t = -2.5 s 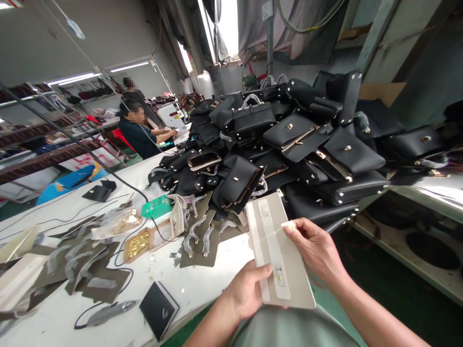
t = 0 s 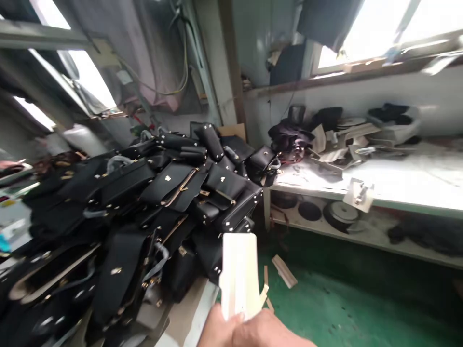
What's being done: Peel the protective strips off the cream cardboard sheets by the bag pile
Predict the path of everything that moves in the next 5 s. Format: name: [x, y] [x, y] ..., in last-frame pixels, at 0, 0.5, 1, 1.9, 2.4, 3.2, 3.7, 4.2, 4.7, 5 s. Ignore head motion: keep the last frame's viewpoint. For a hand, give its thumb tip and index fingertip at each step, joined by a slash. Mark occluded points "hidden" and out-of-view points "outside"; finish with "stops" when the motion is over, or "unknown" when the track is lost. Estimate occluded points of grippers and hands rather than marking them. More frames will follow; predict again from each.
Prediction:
cream panel with olive back and handle: [239, 276] [365, 107] hidden hidden hidden hidden hidden hidden hidden hidden
long cream tape strip with tan backing: [263, 293] [276, 299] [292, 308] outside outside outside outside outside outside outside

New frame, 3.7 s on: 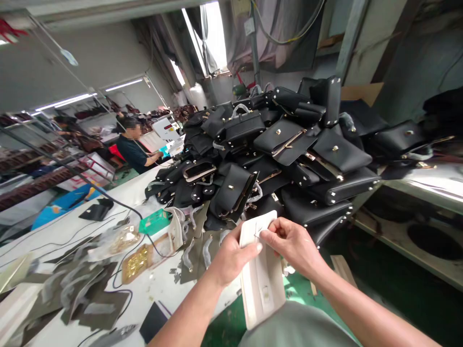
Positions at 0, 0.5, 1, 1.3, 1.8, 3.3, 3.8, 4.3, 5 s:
cream panel with olive back and handle: [261, 270] [277, 245] [283, 261] [281, 263] [271, 248] [315, 240] hidden hidden hidden
long cream tape strip with tan backing: [272, 237] [286, 230] [296, 246] [290, 247] [290, 239] [358, 272] hidden hidden [305, 275]
left hand: [263, 244]/[263, 225] [283, 223]/[282, 221] [265, 219]/[270, 217] [268, 235]/[266, 226] [277, 259]/[284, 250] [310, 258]/[302, 253] outside outside [300, 265]/[299, 266]
right hand: [262, 231]/[271, 239] [281, 228]/[286, 239] [290, 245]/[295, 255] [287, 246]/[292, 257] [289, 236]/[295, 247] [296, 290]/[309, 303] unknown

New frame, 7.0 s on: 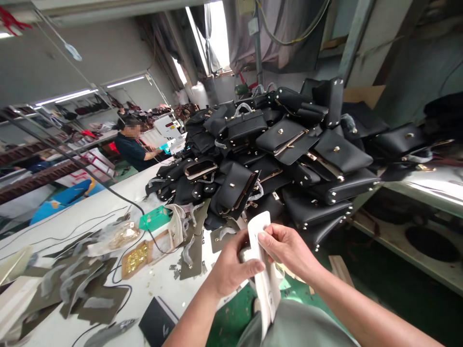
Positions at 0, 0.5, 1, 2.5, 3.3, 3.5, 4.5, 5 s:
cream panel with olive back and handle: [265, 270] [280, 262] [264, 239] [263, 217] [254, 220] [256, 222] [358, 235] outside
long cream tape strip with tan backing: [269, 237] hidden hidden [282, 256] [280, 259] [280, 260] hidden hidden
left hand: [262, 258]/[263, 230] [278, 222]/[278, 216] [260, 211]/[257, 213] [276, 246]/[279, 239] [268, 246]/[270, 241] [267, 246]/[273, 243] [360, 257]/[353, 254] outside
right hand: [260, 232]/[268, 247] [276, 228]/[284, 243] [269, 261]/[280, 274] [278, 244]/[289, 260] [278, 254]/[287, 268] [278, 253]/[287, 268] [358, 274]/[364, 289] unknown

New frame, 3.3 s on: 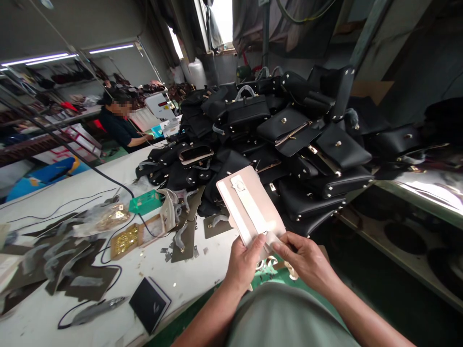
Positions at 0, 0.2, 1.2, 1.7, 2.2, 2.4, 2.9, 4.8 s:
cream panel with olive back and handle: [251, 209] [253, 212] [350, 228] outside hidden hidden hidden hidden
cream panel with olive back and handle: [218, 225] [218, 225] [218, 225] [218, 225] [218, 225] [218, 225] [218, 225] [224, 240]
long cream tape strip with tan backing: [275, 249] [275, 249] hidden hidden outside [445, 256] [281, 224] [239, 232]
left hand: [265, 236]/[266, 230] [264, 235]/[269, 233] [350, 249]/[343, 246] outside outside outside/[435, 252] [281, 216]/[282, 218] [225, 230]/[232, 229]
right hand: [275, 244]/[281, 257] [275, 243]/[282, 257] [346, 264]/[350, 277] unknown

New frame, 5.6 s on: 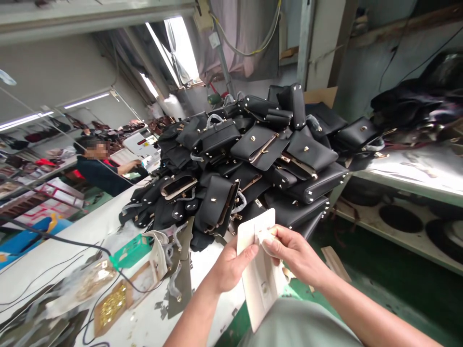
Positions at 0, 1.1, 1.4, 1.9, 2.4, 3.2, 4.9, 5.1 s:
cream panel with olive back and handle: [261, 268] [260, 273] [264, 272] [263, 248] [263, 227] [261, 227] hidden hidden
long cream tape strip with tan backing: [268, 242] [276, 255] [274, 253] [292, 248] [284, 268] [280, 270] outside outside
left hand: [257, 246]/[265, 234] [252, 241]/[252, 231] [260, 268]/[266, 260] [266, 263]/[276, 257] [280, 265]/[283, 254] [278, 255]/[273, 251] outside outside
right hand: [266, 239]/[270, 250] [272, 256]/[279, 268] [272, 252]/[277, 263] [288, 251]/[296, 259] [273, 256]/[286, 273] [278, 267]/[290, 281] outside outside

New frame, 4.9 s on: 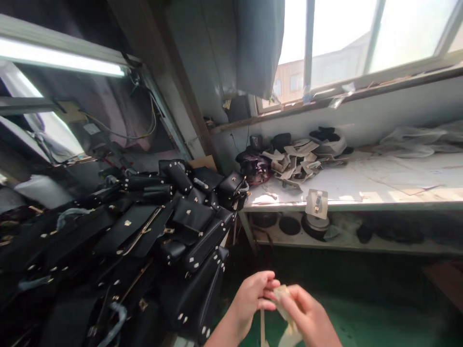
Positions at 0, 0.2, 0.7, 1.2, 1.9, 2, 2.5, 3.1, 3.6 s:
long cream tape strip with tan backing: [285, 308] [255, 298] [189, 326] [169, 329] [162, 334] [153, 337] [118, 326] outside outside
left hand: [266, 271]/[275, 275] [250, 290]/[263, 286] [189, 308]/[196, 316] [167, 330]/outside [140, 341]/outside [129, 338]/outside [58, 304]/[79, 300] outside outside/[160, 346]
right hand: [275, 288]/[274, 301] [249, 280]/[248, 287] [187, 306]/[186, 298] [178, 322]/[187, 325] [170, 306]/[178, 316] [168, 310]/[168, 316] outside outside [178, 326]/[196, 329]

